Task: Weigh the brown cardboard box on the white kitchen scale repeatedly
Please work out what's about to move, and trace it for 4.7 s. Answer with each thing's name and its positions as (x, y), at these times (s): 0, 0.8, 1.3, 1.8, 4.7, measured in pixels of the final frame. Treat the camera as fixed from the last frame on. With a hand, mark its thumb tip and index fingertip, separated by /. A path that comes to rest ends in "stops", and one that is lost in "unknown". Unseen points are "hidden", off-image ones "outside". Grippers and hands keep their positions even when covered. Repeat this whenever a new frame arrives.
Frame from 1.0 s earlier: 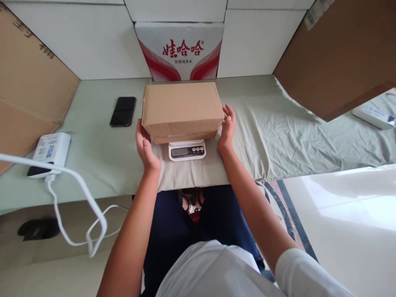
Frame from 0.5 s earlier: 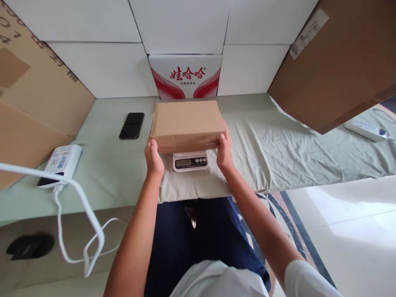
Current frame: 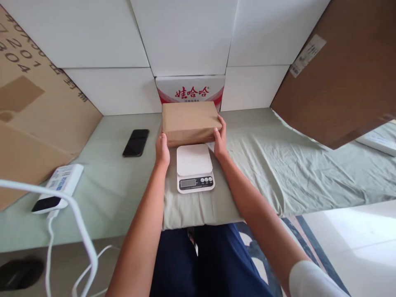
brown cardboard box: (191, 122) (190, 126) (190, 119) (193, 143) (191, 125)
left hand: (161, 133)/(168, 129) (162, 135)/(167, 133) (158, 136)/(165, 139) (158, 168)/(166, 164) (165, 135)/(169, 132)
right hand: (215, 127)/(217, 114) (212, 131)/(214, 121) (211, 135)/(223, 115) (219, 162)/(232, 138) (211, 133)/(218, 118)

